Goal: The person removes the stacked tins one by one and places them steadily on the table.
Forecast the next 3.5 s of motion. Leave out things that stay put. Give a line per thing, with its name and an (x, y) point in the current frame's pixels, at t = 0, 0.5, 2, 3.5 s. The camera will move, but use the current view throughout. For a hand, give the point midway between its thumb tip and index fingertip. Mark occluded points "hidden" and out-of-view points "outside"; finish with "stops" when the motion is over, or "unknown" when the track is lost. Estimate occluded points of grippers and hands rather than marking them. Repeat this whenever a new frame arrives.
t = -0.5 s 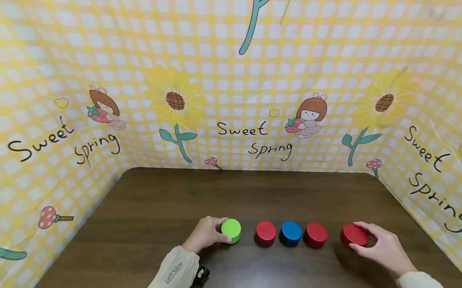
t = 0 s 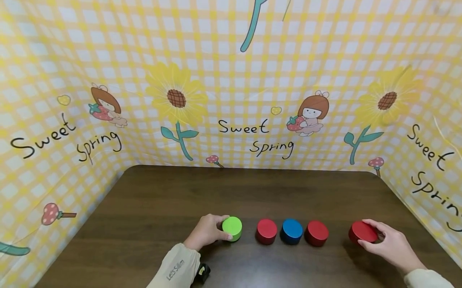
red round tin: (363, 234) (354, 234) (344, 232) (344, 233)
right hand: (349, 229) (342, 229) (332, 226) (332, 228)

